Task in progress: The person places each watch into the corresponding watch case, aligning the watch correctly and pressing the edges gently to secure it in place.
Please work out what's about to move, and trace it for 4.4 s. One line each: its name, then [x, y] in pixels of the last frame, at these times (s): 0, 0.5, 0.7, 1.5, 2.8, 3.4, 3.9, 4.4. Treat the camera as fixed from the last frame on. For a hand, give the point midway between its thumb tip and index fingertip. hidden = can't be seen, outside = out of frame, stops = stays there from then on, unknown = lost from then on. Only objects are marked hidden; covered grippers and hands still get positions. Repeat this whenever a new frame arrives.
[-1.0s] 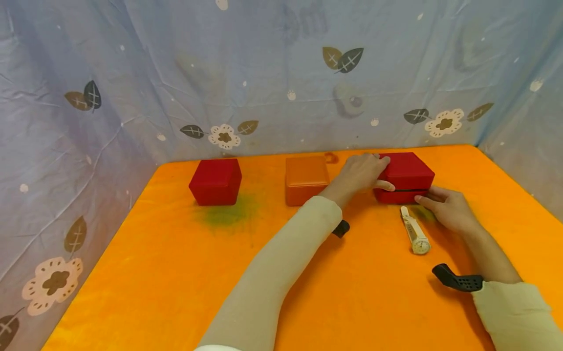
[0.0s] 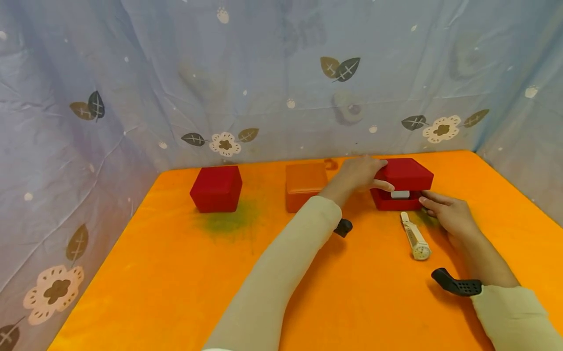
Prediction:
red hinged watch case: [401, 185] [401, 185] [400, 185] [398, 182] [396, 176] stops
left hand: [393, 180] [395, 172] [397, 169] [394, 159] [384, 162] [383, 176] [387, 190] [394, 186]

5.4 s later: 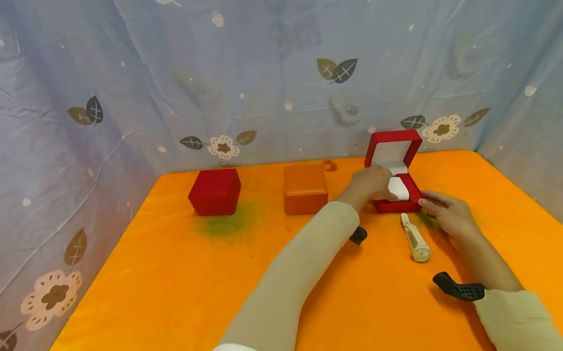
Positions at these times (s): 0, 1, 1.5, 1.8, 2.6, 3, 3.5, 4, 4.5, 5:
white watch cushion: [397, 188] [400, 184] [400, 183] [396, 186] [392, 186] [393, 189] [390, 194] [374, 200] [352, 206] [341, 212]
left hand: [396, 193] [401, 190] [401, 189] [395, 191] [393, 187] [393, 188] [389, 194] [373, 203] [350, 208] [338, 214]
right hand: [423, 195] [424, 195] [424, 194] [424, 194] [423, 194] [424, 194] [423, 194] [424, 195] [425, 193] [436, 200]

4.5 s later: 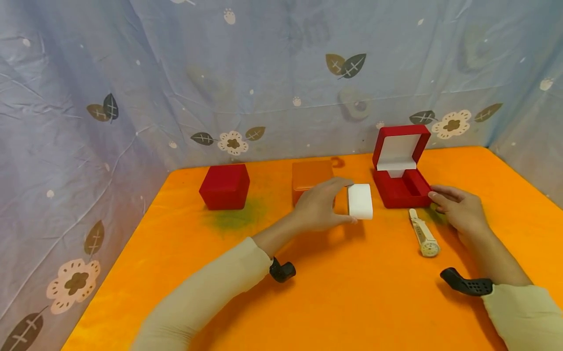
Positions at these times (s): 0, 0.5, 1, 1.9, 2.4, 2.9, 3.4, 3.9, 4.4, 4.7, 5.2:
white watch cushion: [360, 201] [349, 206] [342, 212] [331, 213] [332, 215] [335, 217] [339, 221] [342, 223] [344, 221] [345, 221] [344, 226]
cream wristwatch: [427, 242] [427, 242] [427, 242] [423, 242] [413, 229] [391, 218] [375, 210] [369, 212] [363, 211] [358, 212] [354, 218]
left hand: [358, 202] [346, 208] [339, 213] [332, 213] [331, 216] [333, 217] [336, 222] [341, 225] [343, 222] [347, 219] [350, 224]
right hand: [434, 189] [445, 196] [441, 221] [430, 242] [418, 224] [395, 214] [375, 201] [364, 201] [361, 202] [361, 203] [355, 211]

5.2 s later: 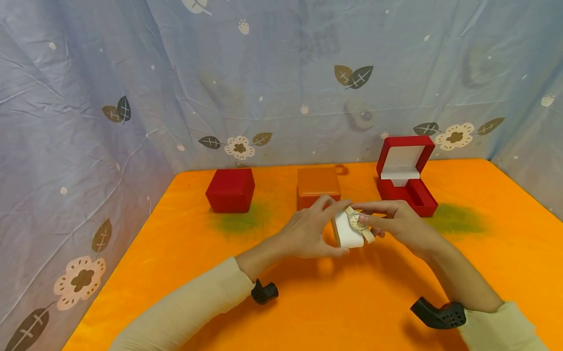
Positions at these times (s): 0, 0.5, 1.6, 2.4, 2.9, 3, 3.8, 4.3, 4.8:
white watch cushion: [348, 229] [344, 214] [336, 201] [342, 211] [345, 211] [345, 211] [350, 213] stops
cream wristwatch: [358, 222] [351, 206] [342, 195] [350, 209] stops
left hand: [354, 227] [347, 212] [338, 199] [338, 214] [340, 214] [341, 215] [346, 218] stops

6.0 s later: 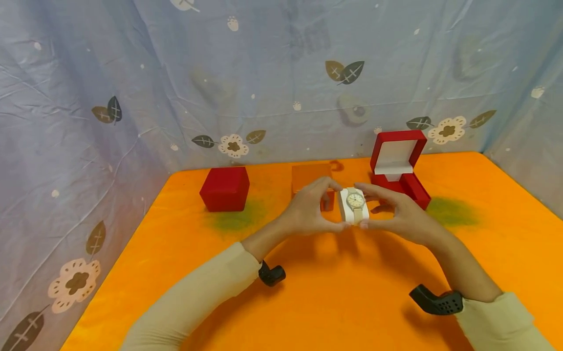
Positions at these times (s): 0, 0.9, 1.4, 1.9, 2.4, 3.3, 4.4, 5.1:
white watch cushion: [354, 206] [365, 191] [379, 188] [387, 185] [392, 187] [400, 181] [405, 184] [403, 186]
cream wristwatch: [355, 202] [368, 186] [380, 184] [388, 180] [394, 183] [401, 177] [406, 181] [404, 182]
left hand: [348, 209] [363, 194] [375, 190] [384, 187] [390, 188] [400, 183] stops
right hand: [360, 204] [406, 187] [424, 187] [423, 192] stops

